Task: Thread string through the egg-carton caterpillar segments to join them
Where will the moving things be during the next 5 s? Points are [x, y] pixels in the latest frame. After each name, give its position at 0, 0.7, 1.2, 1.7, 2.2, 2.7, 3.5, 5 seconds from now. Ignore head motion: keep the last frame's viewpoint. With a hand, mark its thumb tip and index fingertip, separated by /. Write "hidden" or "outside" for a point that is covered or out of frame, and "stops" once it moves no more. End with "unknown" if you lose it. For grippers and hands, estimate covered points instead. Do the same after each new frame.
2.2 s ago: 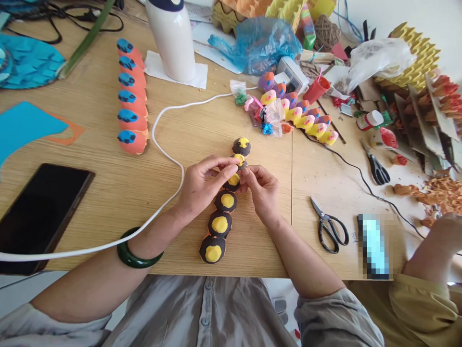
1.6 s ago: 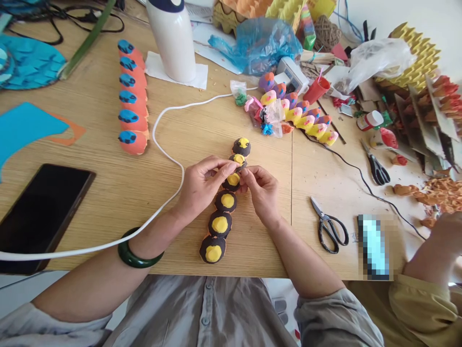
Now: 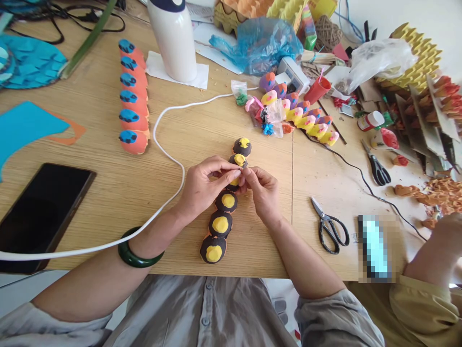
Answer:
right hand: [243, 167]/[240, 181] [242, 168]/[239, 178] [243, 167]/[241, 178] [244, 168]/[244, 172] stops

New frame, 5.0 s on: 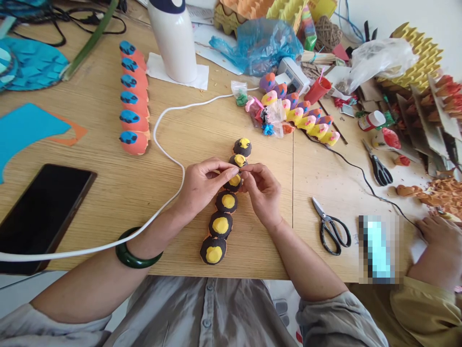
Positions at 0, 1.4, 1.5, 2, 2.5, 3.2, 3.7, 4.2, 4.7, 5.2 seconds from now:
left hand: [240, 169]/[239, 171] [241, 172]/[238, 171] [241, 172]/[239, 171] [242, 170]/[239, 175] [234, 163]/[231, 167] [237, 160]/[234, 164] [237, 160]/[231, 164] [236, 157]/[230, 160] [229, 153]/[224, 154] unknown
right hand: [242, 171]/[241, 172] [240, 171]/[243, 173] [240, 171]/[243, 173] [239, 169]/[242, 173] [243, 167]/[243, 169] [251, 166]/[246, 162] [251, 167]/[246, 163] [252, 168]/[246, 162] [253, 167]/[248, 161] [256, 169]/[250, 162]

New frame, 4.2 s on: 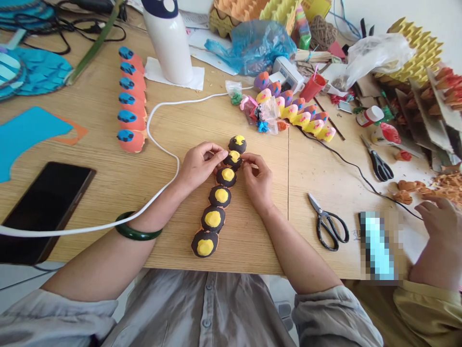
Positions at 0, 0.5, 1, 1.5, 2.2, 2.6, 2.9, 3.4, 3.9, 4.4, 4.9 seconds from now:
small clear plastic bag of black clay: [266, 111] [266, 111] [266, 111] [266, 111] [266, 111] [266, 111] [266, 111] [276, 101] [228, 144] [227, 144] [227, 148]
right hand: [246, 163]/[240, 158] [247, 163]/[242, 157] [250, 164]/[244, 158] [250, 163]/[245, 158] [250, 161]/[245, 157] [251, 162]/[246, 157] [279, 129]/[274, 123] [283, 104]/[282, 106] [233, 158]/[232, 156] [240, 153]/[237, 156] [241, 155]/[233, 152]

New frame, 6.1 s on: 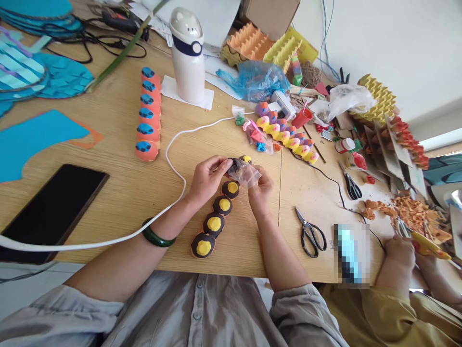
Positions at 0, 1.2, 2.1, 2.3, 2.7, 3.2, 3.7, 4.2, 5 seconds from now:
small clear plastic bag of black clay: [243, 172] [236, 158] [236, 166] [238, 164] [238, 165] [240, 168] [238, 167] [237, 170] [236, 172]
left hand: [235, 160]/[232, 168] [231, 159]/[227, 161] [232, 163]/[226, 172] [229, 160]/[227, 164] [234, 170]/[235, 163] [235, 173]/[235, 173] [232, 167]/[231, 163] [232, 170]/[234, 164] [235, 169]/[240, 169]
right hand: [245, 168]/[242, 170] [254, 168]/[252, 171] [236, 172]/[234, 167] [246, 170]/[240, 169] [237, 174]/[232, 169] [239, 174]/[246, 168] [238, 171]/[239, 173] [235, 173]/[237, 167] [241, 166]/[241, 169]

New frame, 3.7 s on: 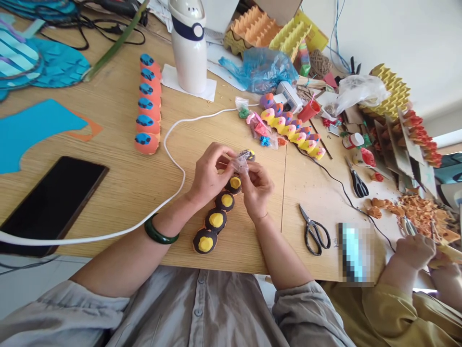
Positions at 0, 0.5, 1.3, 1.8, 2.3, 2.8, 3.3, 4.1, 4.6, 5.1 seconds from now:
small clear plastic bag of black clay: [242, 162] [240, 165] [240, 167] [248, 170] [229, 148] [240, 161] [237, 164] [238, 162] [233, 161] [234, 160]
left hand: [235, 162]/[234, 157] [235, 165]/[237, 159] [239, 163]/[243, 163] [245, 169]/[246, 155] [223, 146]/[222, 140] [238, 158]/[238, 152] [241, 163]/[239, 153] [240, 160]/[236, 150] [231, 154]/[230, 145] [231, 155]/[230, 146]
right hand: [242, 166]/[242, 168] [239, 168]/[240, 162] [245, 161]/[245, 164] [253, 157]/[255, 161] [256, 162]/[252, 161] [239, 167]/[244, 157] [238, 168]/[241, 164] [249, 160]/[246, 161] [256, 157]/[249, 160] [247, 162]/[249, 155]

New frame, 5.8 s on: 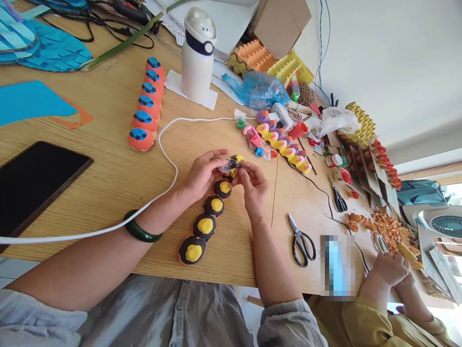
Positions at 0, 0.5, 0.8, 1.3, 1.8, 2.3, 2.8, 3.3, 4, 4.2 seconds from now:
small clear plastic bag of black clay: [230, 166] [232, 169] [235, 169] [233, 165] [233, 167] [232, 166] [230, 166] [234, 170] [239, 175] [240, 175]
left hand: [228, 161]/[228, 153] [234, 165]/[234, 156] [236, 166]/[236, 157] [232, 163]/[230, 154] [235, 166]/[234, 156] [231, 161]/[229, 153] [229, 162]/[228, 152] [233, 166]/[236, 154] [240, 170]/[243, 156] [241, 170]/[242, 157]
right hand: [240, 168]/[240, 163] [238, 172]/[238, 166] [245, 171]/[243, 168] [253, 168]/[249, 159] [241, 170]/[243, 166] [258, 166]/[252, 165] [254, 163]/[252, 163] [247, 164]/[241, 169] [244, 170]/[243, 175] [242, 169]/[244, 174]

